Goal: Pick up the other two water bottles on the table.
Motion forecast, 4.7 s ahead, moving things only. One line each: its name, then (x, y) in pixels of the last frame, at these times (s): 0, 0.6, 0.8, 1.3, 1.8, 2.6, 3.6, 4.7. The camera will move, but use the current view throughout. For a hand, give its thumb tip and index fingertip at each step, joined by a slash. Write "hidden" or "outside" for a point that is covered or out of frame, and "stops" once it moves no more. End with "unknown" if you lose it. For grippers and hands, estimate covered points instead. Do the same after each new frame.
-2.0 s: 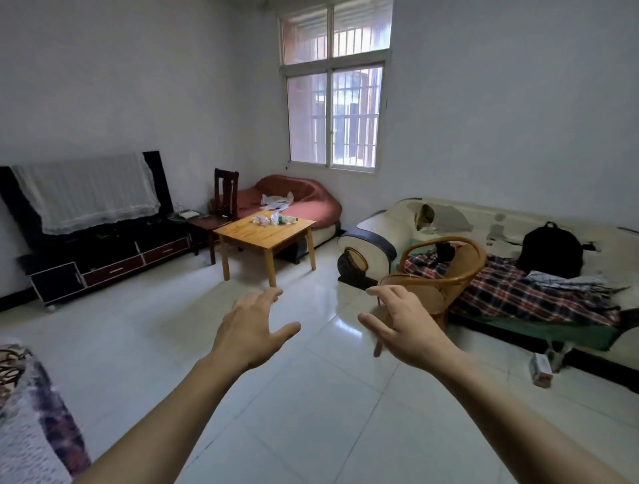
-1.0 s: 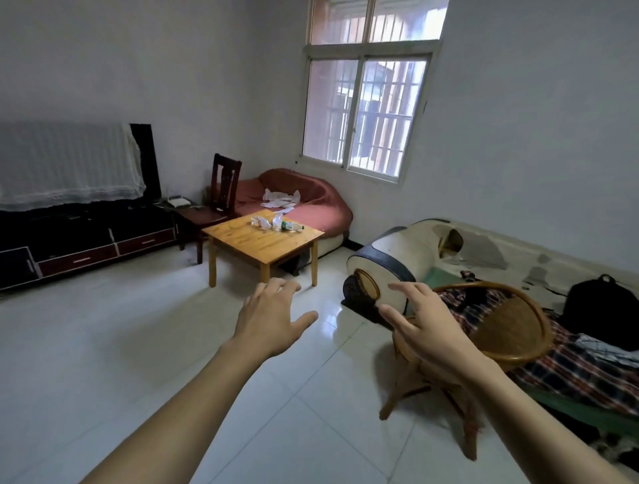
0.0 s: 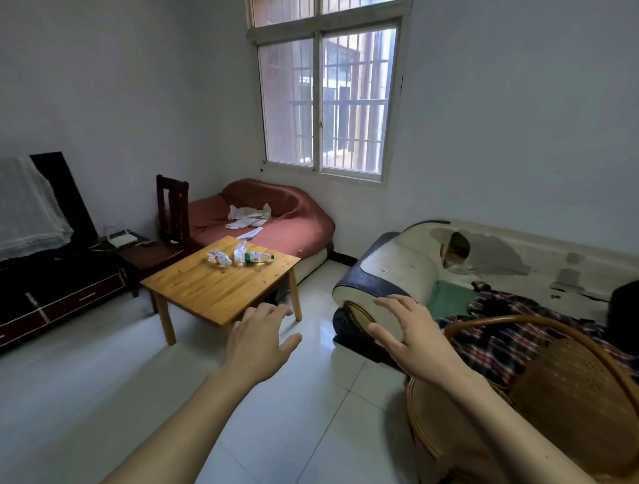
left hand: (301, 331)/(293, 308) (279, 252)/(274, 245) (274, 244)/(270, 237) (276, 221)/(271, 217) (290, 211)/(287, 208) (268, 203)/(265, 202) (254, 217)/(250, 219) (261, 261)/(263, 255)
right hand: (371, 325)/(374, 302) (319, 245)/(327, 235) (314, 228)/(323, 223) (308, 210)/(313, 205) (308, 198)/(313, 194) (287, 192)/(288, 190) (265, 204)/(265, 205) (273, 243)/(271, 243)

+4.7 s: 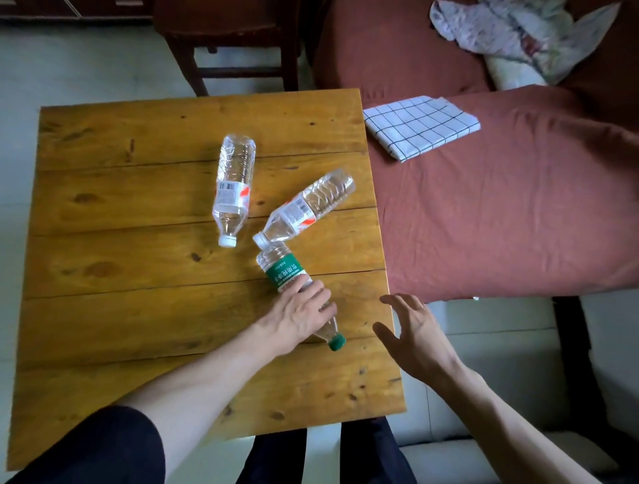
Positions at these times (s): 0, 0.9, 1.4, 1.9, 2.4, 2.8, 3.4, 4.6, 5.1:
green-capped water bottle with green label: (298, 290) (240, 258) (221, 252) (222, 250) (222, 251) (223, 251) (223, 252) (226, 250) (211, 233)
white-capped water bottle with red and white label: (306, 209) (306, 209) (306, 209) (306, 209) (307, 210) (316, 223) (321, 226) (307, 220) (312, 212)
left hand: (298, 322)/(326, 305) (259, 273)/(233, 234) (238, 270)/(201, 237) (235, 273)/(202, 237) (236, 274)/(205, 239) (237, 275)/(207, 239) (240, 276)/(207, 237) (246, 267)/(211, 241) (241, 247)/(197, 218)
right hand: (375, 324)/(382, 298) (345, 290)/(354, 267) (322, 283)/(331, 257) (301, 245)/(296, 212) (305, 233)/(286, 201) (301, 239)/(302, 206) (312, 248)/(328, 206) (286, 237)/(313, 205) (291, 230)/(319, 192)

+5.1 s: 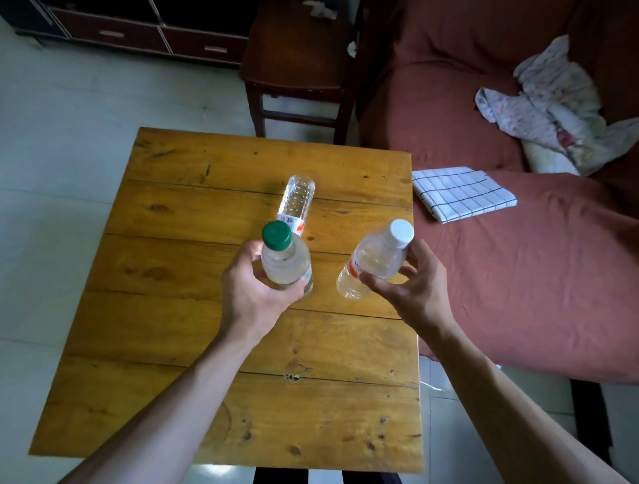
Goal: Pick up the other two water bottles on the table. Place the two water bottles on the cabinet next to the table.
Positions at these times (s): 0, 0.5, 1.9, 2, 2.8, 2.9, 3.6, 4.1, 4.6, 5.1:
green-capped water bottle with green label: (287, 262) (257, 133) hidden hidden hidden hidden hidden hidden hidden hidden
white-capped water bottle with red and white label: (374, 259) (464, 162) hidden hidden hidden hidden hidden hidden hidden hidden
left hand: (311, 279)/(277, 248) (318, 173)/(235, 99) unknown
right hand: (360, 273)/(385, 244) (439, 194)/(497, 130) unknown

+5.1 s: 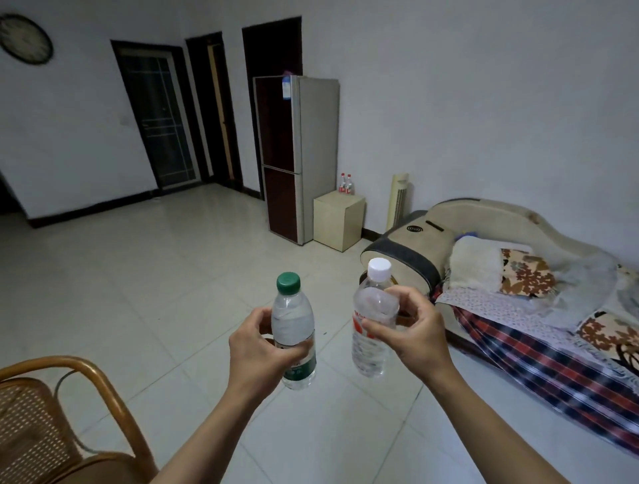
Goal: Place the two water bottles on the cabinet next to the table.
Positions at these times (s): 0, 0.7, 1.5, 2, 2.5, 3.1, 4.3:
green-capped water bottle with green label: (294, 330) (281, 233) (301, 185) (293, 178) (292, 167) (316, 155) (335, 144)
white-capped water bottle with red and white label: (373, 317) (328, 230) (336, 177) (323, 169) (318, 163) (339, 151) (354, 144)
left hand: (312, 346)/(290, 320) (292, 240)/(278, 226) (309, 189)/(299, 181) (298, 181)/(291, 174) (296, 171)/(290, 165) (319, 158)/(315, 153) (337, 144)/(334, 145)
right hand: (363, 323)/(383, 294) (322, 236)/(334, 219) (332, 178)/(341, 170) (319, 170)/(327, 163) (315, 164)/(322, 157) (336, 148)/(343, 150) (351, 143)/(358, 142)

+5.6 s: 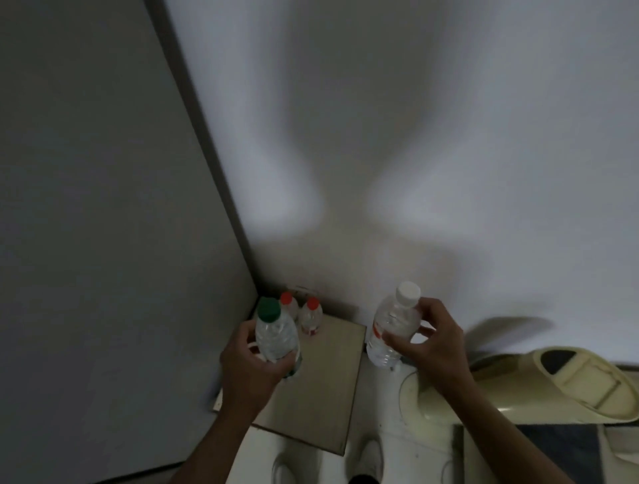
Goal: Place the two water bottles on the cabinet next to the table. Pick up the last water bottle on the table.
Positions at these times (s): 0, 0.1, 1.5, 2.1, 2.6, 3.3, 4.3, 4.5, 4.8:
green-capped water bottle with green label: (277, 339) (273, 344) (282, 341) (290, 341) stops
white-capped water bottle with red and white label: (393, 325) (386, 330) (342, 335) (342, 324) stops
left hand: (298, 361)/(271, 333) (293, 364)/(268, 339) (295, 348)/(280, 331) (301, 350)/(287, 332) (303, 350)/(288, 331) (296, 340)/(277, 313) (323, 241)/(293, 203) (325, 230)/(295, 202) (380, 232)/(348, 203)
right hand: (383, 340)/(404, 309) (378, 346)/(397, 316) (333, 346)/(351, 326) (334, 336)/(350, 317) (336, 336)/(353, 316) (342, 327)/(363, 303) (409, 227)/(424, 188) (431, 220)/(445, 182) (479, 227)/(489, 190)

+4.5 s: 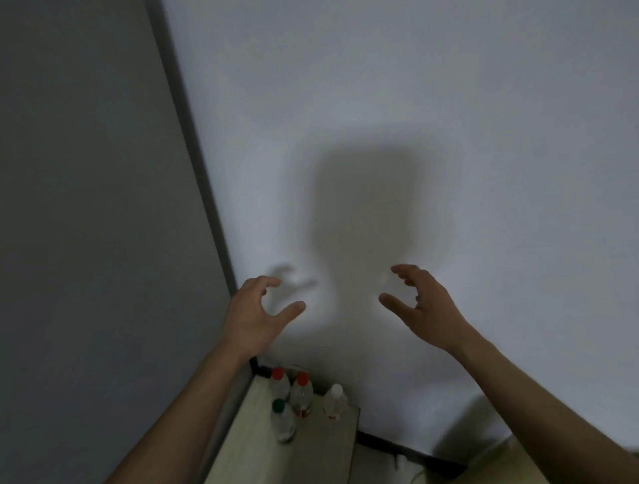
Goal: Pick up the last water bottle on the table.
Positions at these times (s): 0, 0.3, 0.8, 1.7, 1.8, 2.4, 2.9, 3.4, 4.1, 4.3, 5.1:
left hand: (302, 304)/(281, 283) (343, 306)/(321, 284) (370, 327)/(355, 298) unknown
right hand: (381, 296)/(393, 267) (416, 301)/(426, 273) (505, 378)/(534, 332) unknown

